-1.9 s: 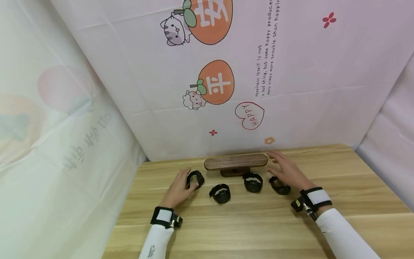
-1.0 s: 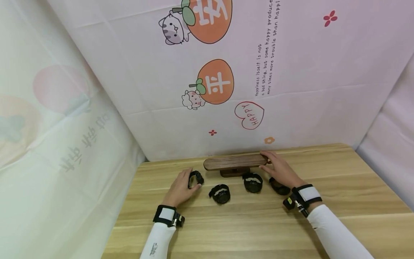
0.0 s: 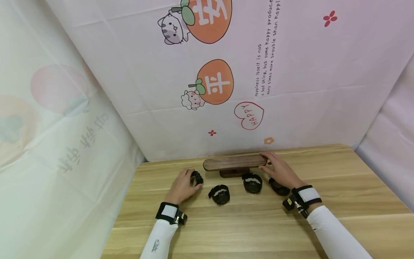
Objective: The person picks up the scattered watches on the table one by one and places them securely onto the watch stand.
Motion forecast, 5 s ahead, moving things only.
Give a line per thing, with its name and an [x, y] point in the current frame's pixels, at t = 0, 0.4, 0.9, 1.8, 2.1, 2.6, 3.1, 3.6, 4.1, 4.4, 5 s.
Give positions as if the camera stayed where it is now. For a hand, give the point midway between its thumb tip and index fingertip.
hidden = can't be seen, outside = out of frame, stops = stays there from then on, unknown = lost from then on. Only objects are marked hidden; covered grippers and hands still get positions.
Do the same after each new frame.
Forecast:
black wristwatch: [197, 178] [196, 178] [196, 177] [196, 176] [195, 175] [196, 174] [196, 172] [197, 170] [199, 169] [200, 168] [204, 167]
left hand: [202, 177] [202, 177] [201, 175] [201, 174] [200, 173] [202, 174] [201, 173] [202, 171] [204, 170] [206, 169] [209, 168]

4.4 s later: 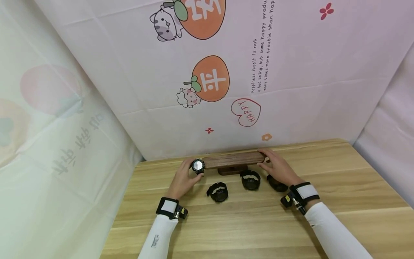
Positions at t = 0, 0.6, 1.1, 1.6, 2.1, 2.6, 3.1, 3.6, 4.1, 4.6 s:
black wristwatch: [198, 166] [201, 165] [201, 164] [204, 165] [205, 164] [207, 163] [207, 163] [208, 163] [209, 163] [212, 162]
left hand: [204, 167] [206, 166] [206, 164] [209, 163] [211, 164] [211, 164] [212, 163] [213, 163] [213, 163] [216, 162]

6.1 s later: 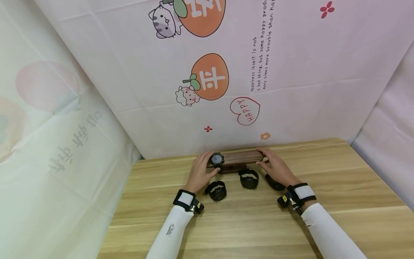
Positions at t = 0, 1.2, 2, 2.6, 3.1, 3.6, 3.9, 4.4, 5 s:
left hand: [221, 160] [226, 160] [229, 160] [227, 159] [223, 160] [218, 163] [217, 165] [217, 170] [219, 178]

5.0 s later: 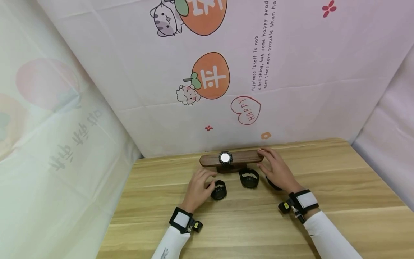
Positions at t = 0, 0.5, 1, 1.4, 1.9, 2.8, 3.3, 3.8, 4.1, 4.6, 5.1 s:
black wristwatch: [218, 190] [218, 190] [218, 190] [218, 190] [218, 190] [225, 190] [230, 190] [231, 190] [232, 189] [234, 185] [235, 182]
left hand: [220, 177] [221, 182] [220, 188] [220, 191] [219, 192] [225, 189] [228, 187] [230, 187] [230, 185] [231, 186] [235, 185]
right hand: [262, 158] [260, 162] [255, 168] [249, 173] [247, 178] [242, 183] [241, 187] [240, 189] [240, 188] [240, 186] [242, 183]

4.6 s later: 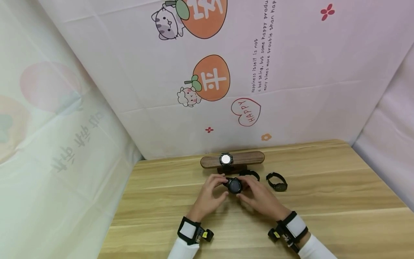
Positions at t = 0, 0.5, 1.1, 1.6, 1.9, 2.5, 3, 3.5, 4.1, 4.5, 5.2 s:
black wristwatch: [234, 186] [235, 183] [234, 183] [234, 185] [234, 186] [233, 187] [233, 187] [232, 188] [232, 188] [230, 188] [225, 185]
right hand: [241, 187] [242, 184] [242, 184] [243, 184] [242, 186] [240, 187] [245, 181] [258, 165] [263, 157] stops

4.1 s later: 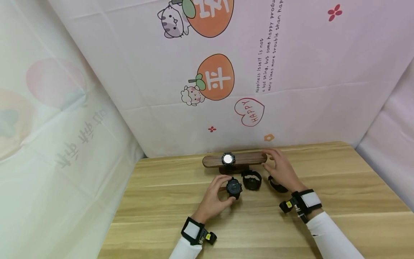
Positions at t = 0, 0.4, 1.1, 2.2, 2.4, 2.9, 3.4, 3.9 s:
black wristwatch: [234, 188] [233, 187] [227, 185] [213, 178] [211, 178] [205, 174] [201, 171] [199, 169]
left hand: [237, 188] [236, 188] [230, 185] [216, 179] [215, 178] [209, 174] [204, 171] [203, 169]

